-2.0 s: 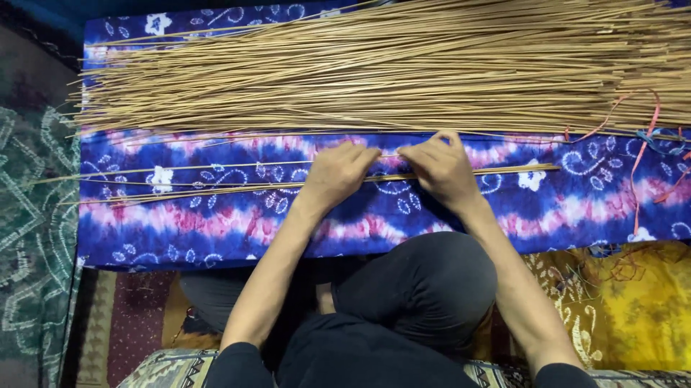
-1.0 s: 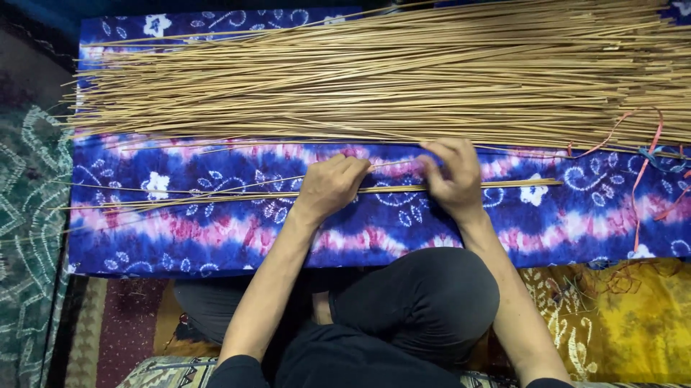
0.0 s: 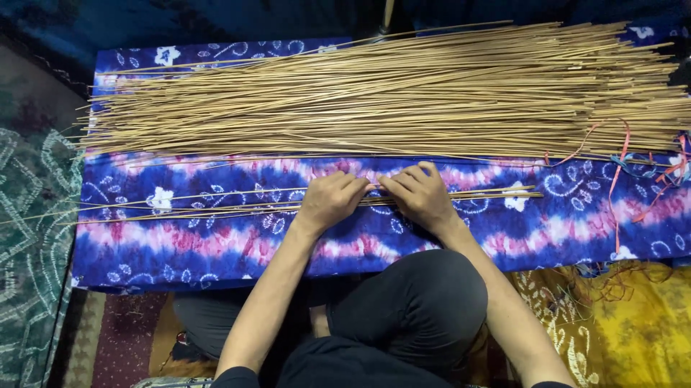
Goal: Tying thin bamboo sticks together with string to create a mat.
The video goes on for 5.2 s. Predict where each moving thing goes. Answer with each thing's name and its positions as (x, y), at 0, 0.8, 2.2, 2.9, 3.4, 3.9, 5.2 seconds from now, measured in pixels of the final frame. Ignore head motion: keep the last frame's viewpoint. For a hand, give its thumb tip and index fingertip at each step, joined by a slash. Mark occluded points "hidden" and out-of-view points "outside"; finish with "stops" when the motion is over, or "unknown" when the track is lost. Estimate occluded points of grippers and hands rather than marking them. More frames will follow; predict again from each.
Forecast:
single thin bamboo stick: (232, 193) (231, 200) (234, 182) (239, 184) (246, 191) (249, 188) (269, 189)
left hand: (368, 183)/(365, 182) (366, 180)/(368, 177) (354, 177)/(339, 178) (359, 174)/(352, 174) (366, 179)/(362, 181) (362, 178)/(357, 178) (368, 178)/(367, 176)
right hand: (384, 181)/(378, 178) (396, 176)/(382, 169) (401, 174)/(403, 167) (401, 176)/(394, 170) stops

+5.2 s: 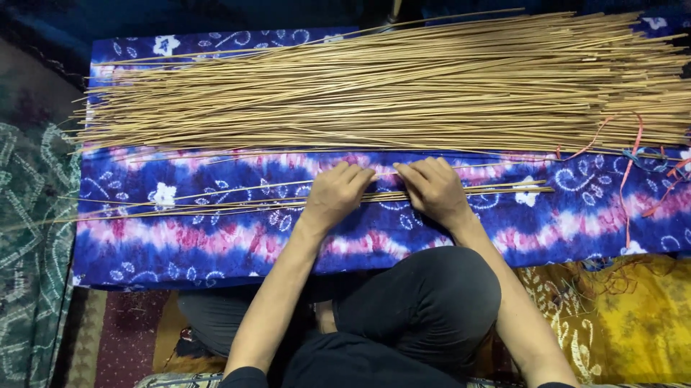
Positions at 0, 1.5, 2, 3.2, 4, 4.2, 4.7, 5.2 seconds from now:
single thin bamboo stick: (270, 185) (305, 188) (330, 187) (367, 179) (402, 179) (424, 174) (449, 177) (469, 183)
left hand: (372, 173)/(371, 171) (370, 178)/(370, 176) (379, 180)/(381, 176) (372, 177)/(373, 174) (374, 181)/(376, 178) (362, 173)/(363, 170) (355, 169)/(356, 165) (355, 172)/(354, 169)

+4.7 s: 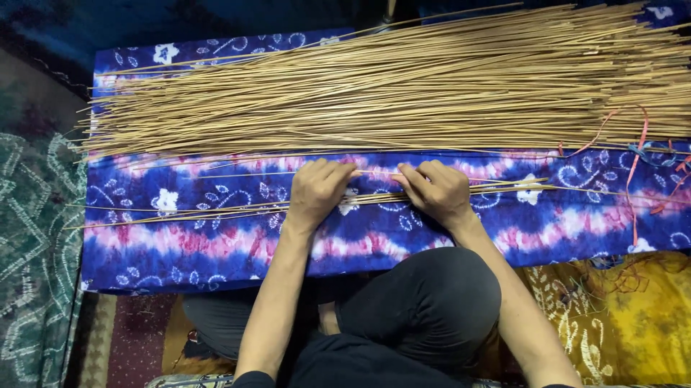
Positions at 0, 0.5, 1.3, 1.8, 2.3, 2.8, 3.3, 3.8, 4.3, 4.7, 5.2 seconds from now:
single thin bamboo stick: (448, 176) (469, 181) (479, 180) (503, 181) (527, 180) (548, 185) (567, 190) (575, 188) (577, 189) (560, 184) (512, 178)
left hand: (353, 170)/(355, 166) (354, 173)/(353, 170) (355, 173)/(350, 172) (358, 174)/(357, 173) (365, 180)/(365, 179) (359, 178)/(358, 177) (365, 179)/(364, 178) (367, 181)/(365, 180) (362, 168)/(365, 153) (344, 162)/(355, 161) (350, 168)/(361, 168)
right hand: (402, 173)/(403, 166) (399, 175)/(406, 170) (396, 175)/(407, 173) (397, 174)/(403, 167) (395, 177)/(395, 169) (398, 177)/(393, 170) (395, 178)/(386, 172) (396, 178)/(382, 176) (391, 175)/(379, 167) stops

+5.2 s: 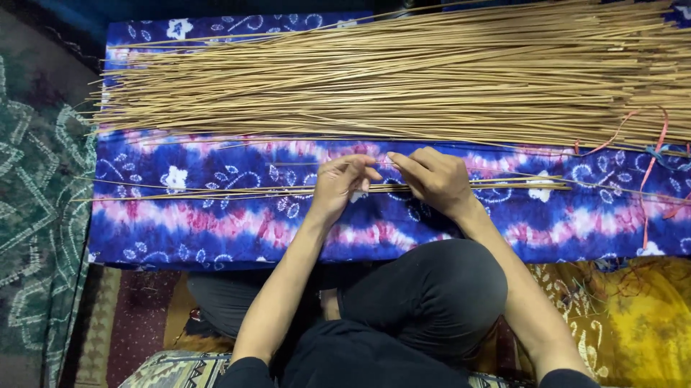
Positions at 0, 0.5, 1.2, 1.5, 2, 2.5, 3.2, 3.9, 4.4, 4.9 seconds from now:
single thin bamboo stick: (524, 176) (470, 167) (438, 170) (418, 170) (370, 175) (336, 175) (321, 186) (309, 187) (295, 172) (273, 173)
left hand: (360, 158)/(370, 158) (343, 153)/(355, 151) (372, 167)/(382, 169) (366, 167)/(374, 167) (374, 172)/(383, 173) (373, 168)/(381, 168) (380, 175)/(388, 177) (380, 173)/(390, 178) (375, 168)/(383, 170) (387, 176)/(393, 170)
right hand: (401, 161)/(394, 157) (408, 161)/(398, 155) (407, 165)/(399, 162) (406, 166)/(397, 162) (406, 168)/(396, 165) (416, 162)/(408, 158) (409, 167)/(403, 160) (409, 168)/(402, 158) (412, 168)/(405, 160) (406, 172)/(400, 166)

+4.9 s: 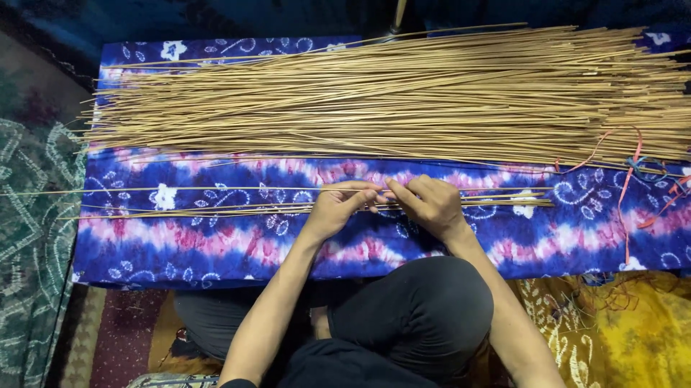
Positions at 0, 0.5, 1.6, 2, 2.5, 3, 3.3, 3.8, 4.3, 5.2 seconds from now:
single thin bamboo stick: (265, 189) (245, 181) (227, 189) (218, 184) (213, 195) (206, 200) (199, 202) (195, 224) (197, 240) (191, 214)
left hand: (377, 191)/(383, 185) (370, 187)/(376, 181) (370, 191)/(376, 184) (364, 186)/(371, 179) (375, 192)/(379, 184) (373, 192)/(379, 186) (367, 190)/(371, 182) (376, 197)/(377, 190) (377, 197)/(380, 194) (364, 191)/(367, 182)
right hand: (395, 187)/(389, 182) (399, 185)/(393, 177) (399, 187)/(399, 178) (402, 186)/(400, 177) (397, 189)/(396, 179) (397, 188)/(395, 180) (402, 184)/(402, 175) (395, 188)/(402, 176) (394, 189)/(403, 183) (407, 181)/(396, 178)

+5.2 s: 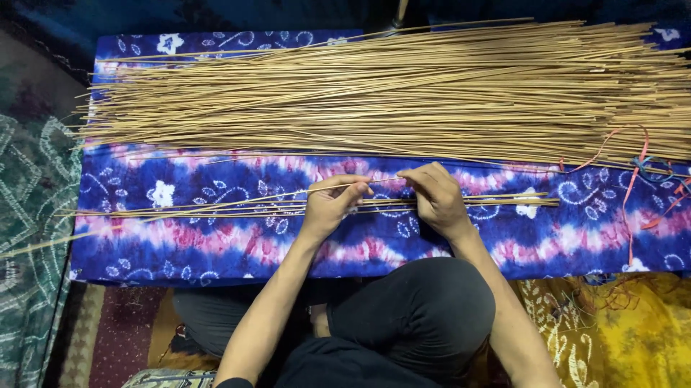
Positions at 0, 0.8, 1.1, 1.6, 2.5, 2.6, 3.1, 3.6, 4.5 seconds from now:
single thin bamboo stick: (189, 211) (197, 192) (195, 189) (200, 191) (242, 194) (253, 196) (307, 200) (310, 213) (289, 204)
left hand: (365, 188)/(368, 179) (371, 194)/(378, 187) (356, 186)/(370, 181) (352, 183)/(366, 175) (356, 180)/(366, 172) (372, 185)/(383, 178) (372, 191)/(377, 189) (373, 209)/(371, 206) (376, 202)/(379, 196)
right hand: (409, 177)/(397, 174) (404, 183)/(396, 180) (423, 174)/(418, 183) (406, 177)/(403, 175) (404, 180)/(403, 171) (383, 192)/(390, 178) (430, 158)/(441, 182) (431, 159)/(440, 182) (418, 195)/(418, 188)

